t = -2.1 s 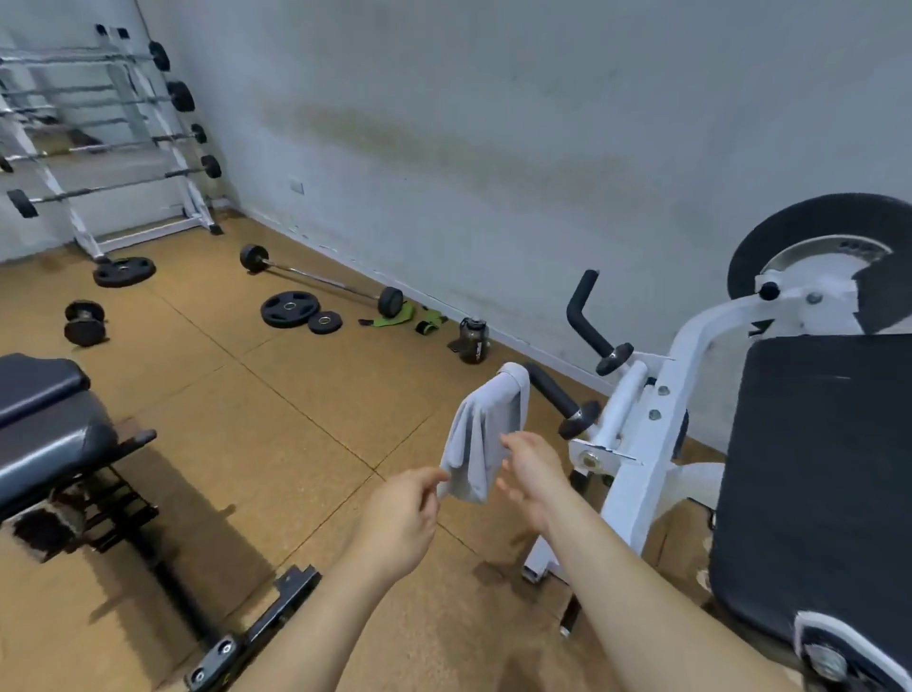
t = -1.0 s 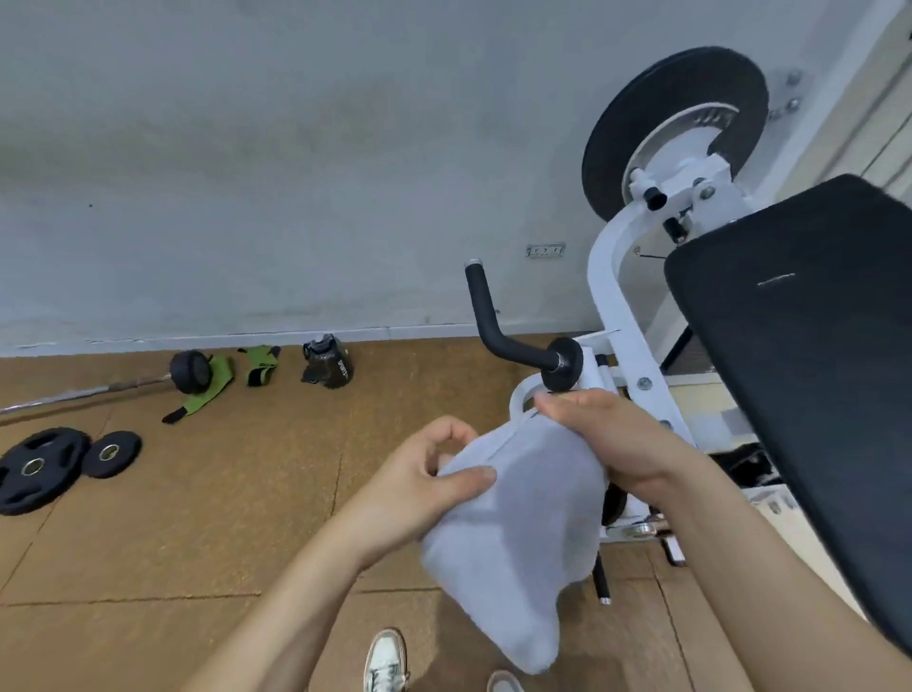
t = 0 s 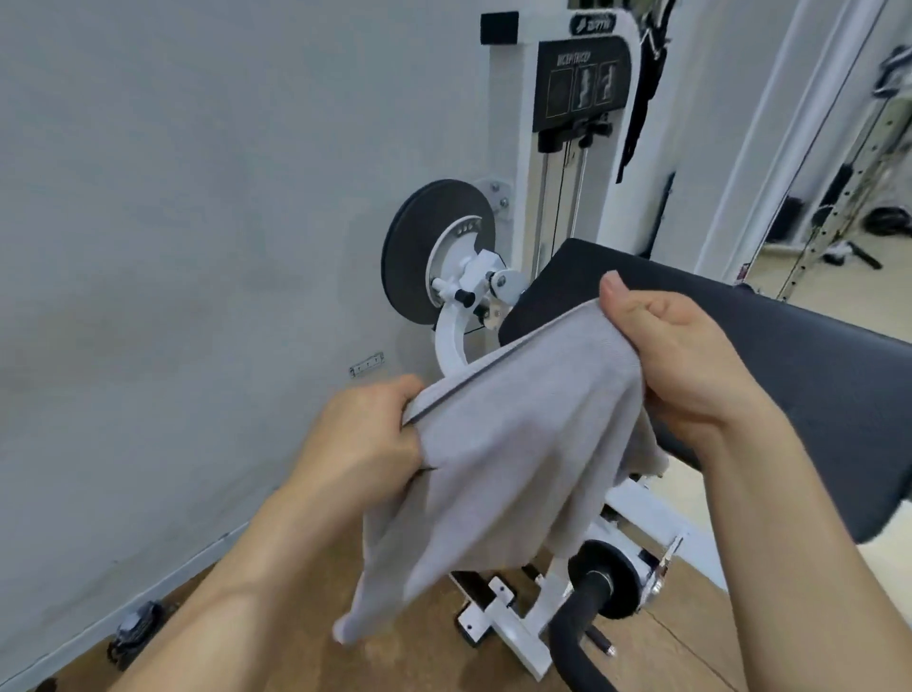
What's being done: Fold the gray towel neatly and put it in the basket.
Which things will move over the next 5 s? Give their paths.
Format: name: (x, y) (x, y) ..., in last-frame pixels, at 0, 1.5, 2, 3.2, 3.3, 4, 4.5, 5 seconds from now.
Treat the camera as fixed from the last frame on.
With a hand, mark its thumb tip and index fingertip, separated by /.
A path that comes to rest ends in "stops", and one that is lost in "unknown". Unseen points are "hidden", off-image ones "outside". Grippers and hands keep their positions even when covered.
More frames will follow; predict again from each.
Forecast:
gray towel: (516, 449) (625, 334) (626, 327) (650, 330) (662, 330) (669, 336) (678, 341) (664, 332)
left hand: (408, 431)/(409, 426) (568, 234)/(566, 240) (578, 243)/(593, 232) (777, 319)/(789, 306) (788, 305)/(786, 304) (807, 376)/(836, 356) (793, 553)/(828, 518) (831, 489)/(837, 479)
right hand: (599, 273)/(585, 351) (737, 293)/(742, 291) (724, 287)/(740, 286) (875, 354)/(862, 355) (895, 340)/(885, 343) outside (867, 429)/(889, 412) (906, 339)/(902, 345)

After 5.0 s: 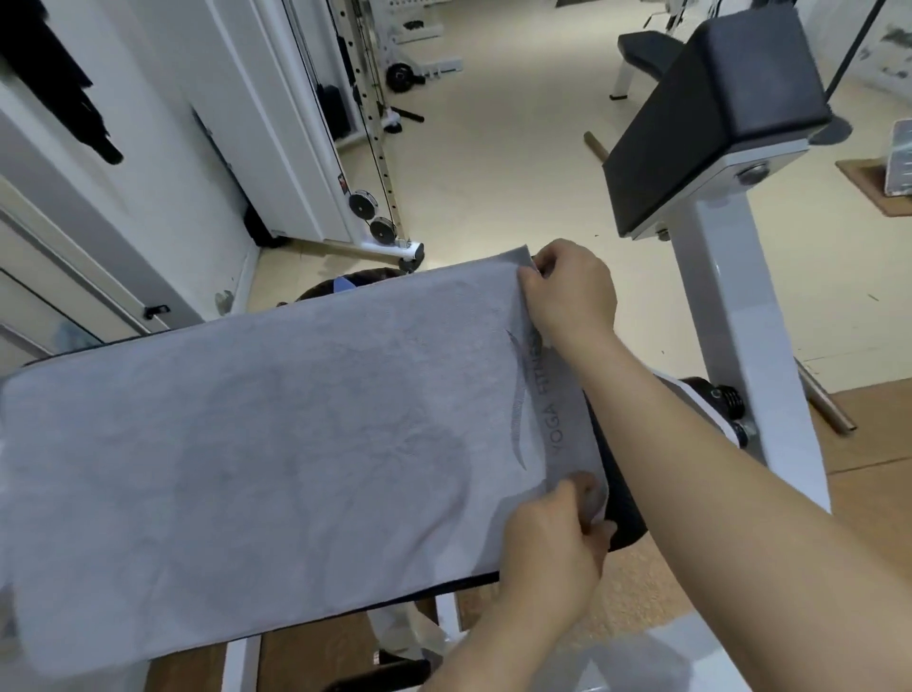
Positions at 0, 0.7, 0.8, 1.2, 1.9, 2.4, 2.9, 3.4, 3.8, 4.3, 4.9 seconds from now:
gray towel: (299, 457) (144, 524) (121, 535) (126, 526) (145, 516) outside outside (320, 515) (310, 491) (304, 455) (302, 457)
left hand: (609, 507)/(600, 479) (139, 682)/(134, 668) (87, 691)/(86, 679) (2, 682)/(10, 680) (28, 658)/(21, 657) outside outside (160, 419)/(163, 422) (141, 378)/(145, 375) (132, 330)/(138, 327) (119, 335)/(117, 324)
right hand: (534, 263)/(535, 269) (139, 331)/(120, 319) (86, 338)/(72, 332) outside/(4, 378) outside outside (208, 406)/(228, 392) (432, 365)/(424, 358) (411, 315)/(420, 330) (399, 277)/(412, 290) (396, 269)/(426, 253)

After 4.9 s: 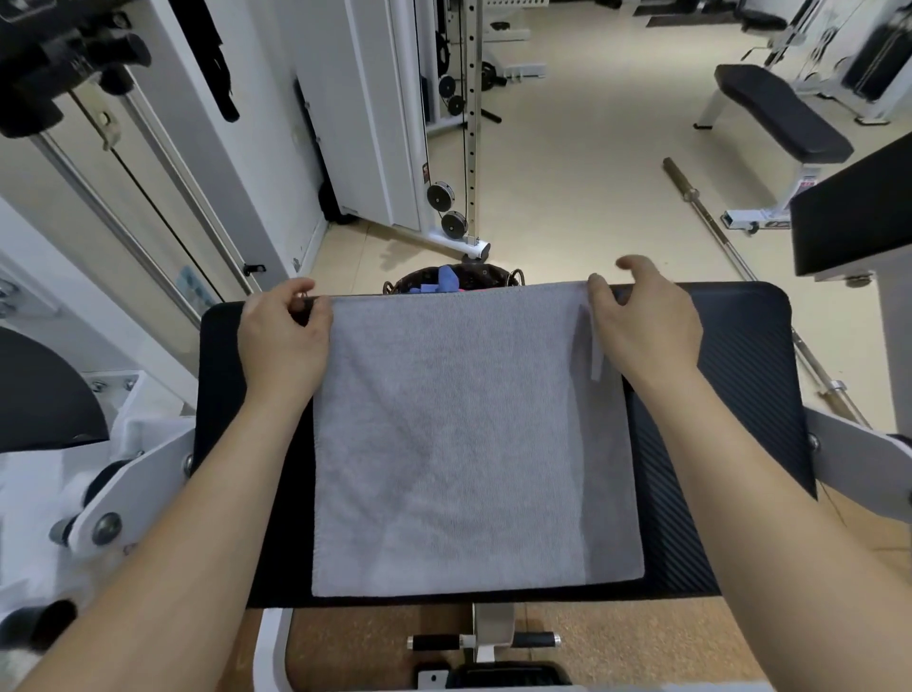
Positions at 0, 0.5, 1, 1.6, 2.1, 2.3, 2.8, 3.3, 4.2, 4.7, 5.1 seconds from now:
gray towel: (472, 439) (471, 433) (471, 433) (471, 443) (470, 451) (468, 429) (465, 385) (460, 381) (471, 391) (455, 445) (450, 436)
left hand: (320, 292)/(312, 281) (330, 571)/(321, 564) (324, 585)/(320, 572) (335, 641)/(337, 581) (317, 608)/(332, 595) (298, 529)/(312, 525) (308, 329)/(307, 325) (315, 320)/(306, 317) (355, 397)/(351, 400) (405, 557)/(394, 561) (406, 551)/(411, 505)
right hand: (600, 272)/(619, 260) (611, 545)/(625, 540) (621, 561)/(620, 575) (622, 584)/(614, 563) (631, 598)/(625, 593) (630, 502)/(626, 508) (597, 300)/(592, 308) (587, 301)/(589, 299) (574, 267)/(572, 261) (396, 351)/(395, 311) (413, 408)/(420, 344)

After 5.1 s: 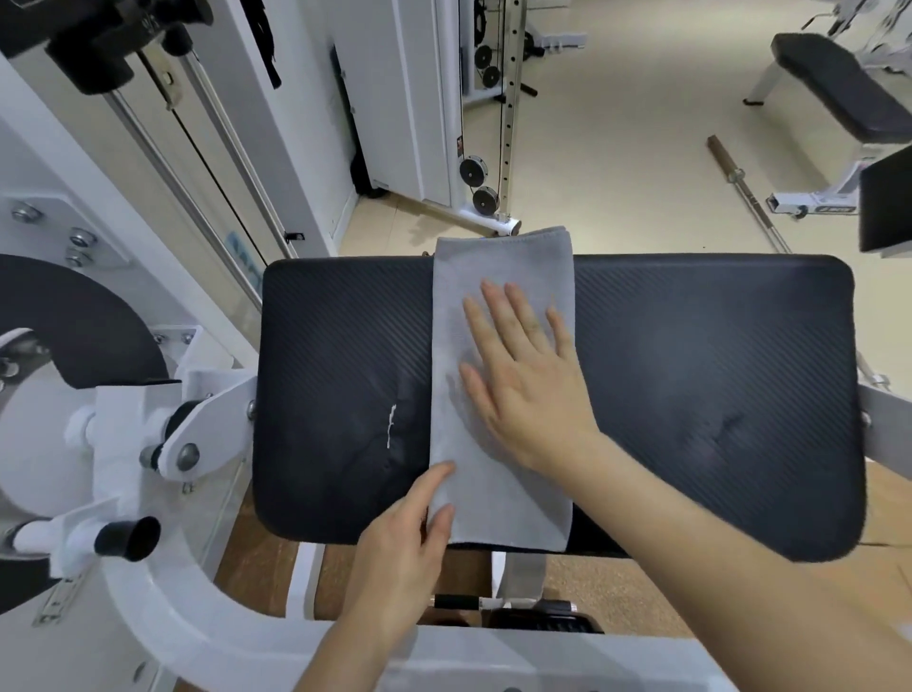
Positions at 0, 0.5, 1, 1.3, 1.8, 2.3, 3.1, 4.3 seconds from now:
gray towel: (500, 392) (499, 382) (498, 379) (499, 375) (502, 380) (501, 424) (495, 386) (503, 428)
left hand: (454, 498)/(459, 456) (470, 558)/(488, 491) (445, 527)/(458, 509) (457, 526)/(458, 517) (478, 528)/(469, 517) (476, 560)/(507, 535) (452, 313)/(459, 319) (485, 360)/(479, 374)
right hand: (467, 363)/(475, 303) (550, 550)/(548, 490) (560, 556)/(557, 522) (518, 548)/(512, 478) (536, 512)/(512, 488) (556, 596)/(530, 567) (527, 315)/(537, 315) (509, 390)/(515, 334)

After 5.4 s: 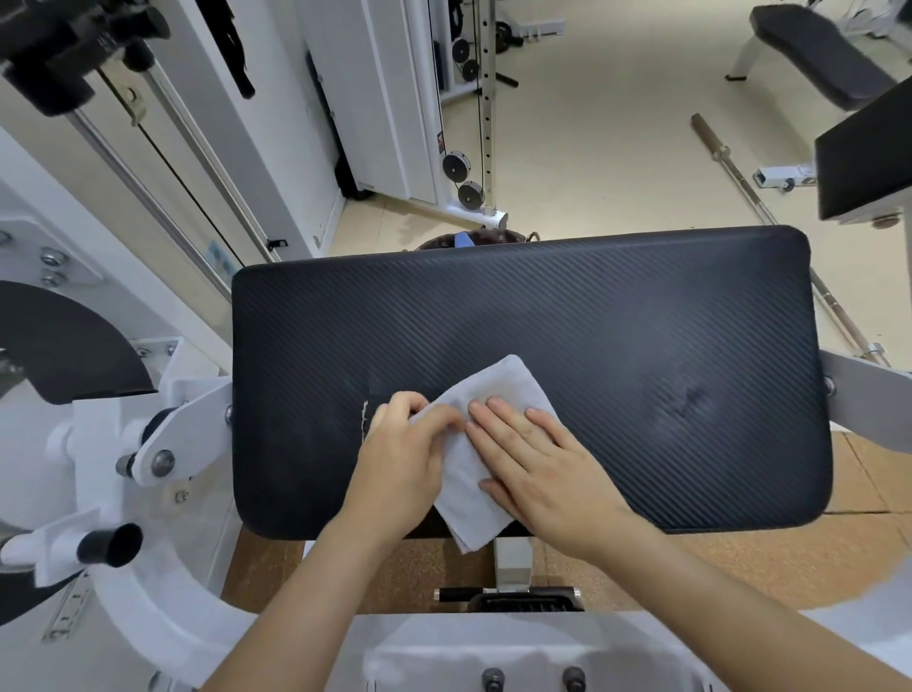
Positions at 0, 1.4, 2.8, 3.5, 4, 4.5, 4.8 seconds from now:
gray towel: (482, 445) (483, 467) (480, 431) (535, 540) outside outside outside
left hand: (441, 434)/(460, 422) (439, 523)/(457, 500) (465, 470)/(481, 426) (554, 591)/(524, 491) (518, 605)/(529, 617) outside unknown
right hand: (489, 476)/(477, 419) (546, 532)/(526, 503) (506, 409)/(529, 381) (565, 569)/(555, 513) (579, 689)/(577, 646) outside unknown

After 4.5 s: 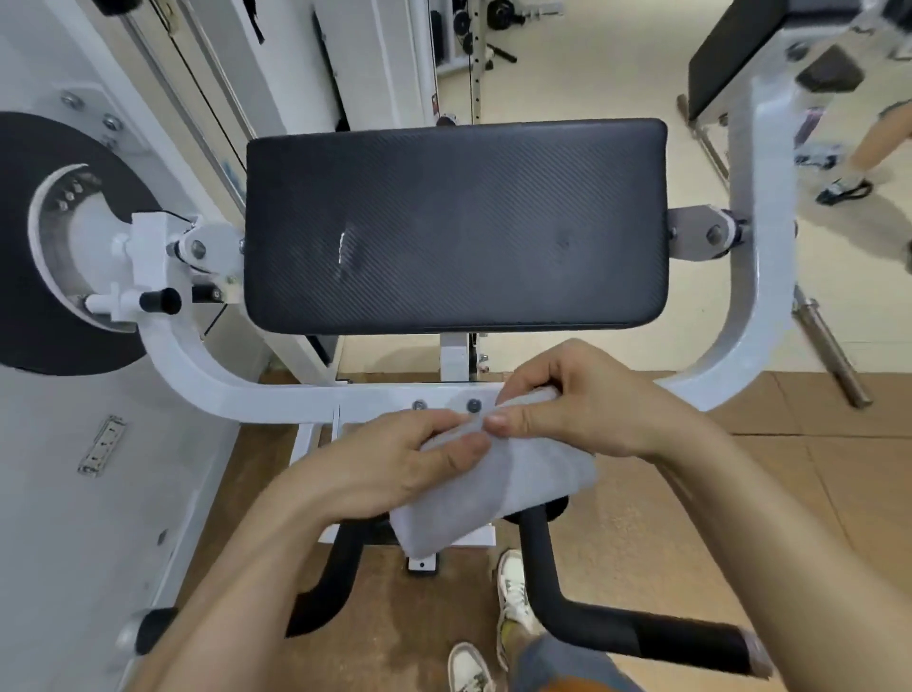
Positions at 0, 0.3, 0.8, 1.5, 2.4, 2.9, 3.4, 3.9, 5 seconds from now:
gray towel: (492, 478) (576, 431) outside (887, 88) (657, 20) (521, 94) (468, 173) (467, 186) (466, 193)
left hand: (495, 428)/(496, 453) (566, 391)/(577, 418) outside (886, 97)/(863, 111) (642, 21)/(638, 18) (516, 111)/(514, 116) (467, 185)/(457, 185) (476, 201)/(453, 197) (459, 201)/(426, 196)
right hand: (476, 418)/(491, 426) (647, 377)/(603, 342) outside outside (669, 17)/(661, 17) (520, 82)/(522, 90) (460, 160)/(448, 158) (441, 178)/(422, 171) (459, 189)/(436, 195)

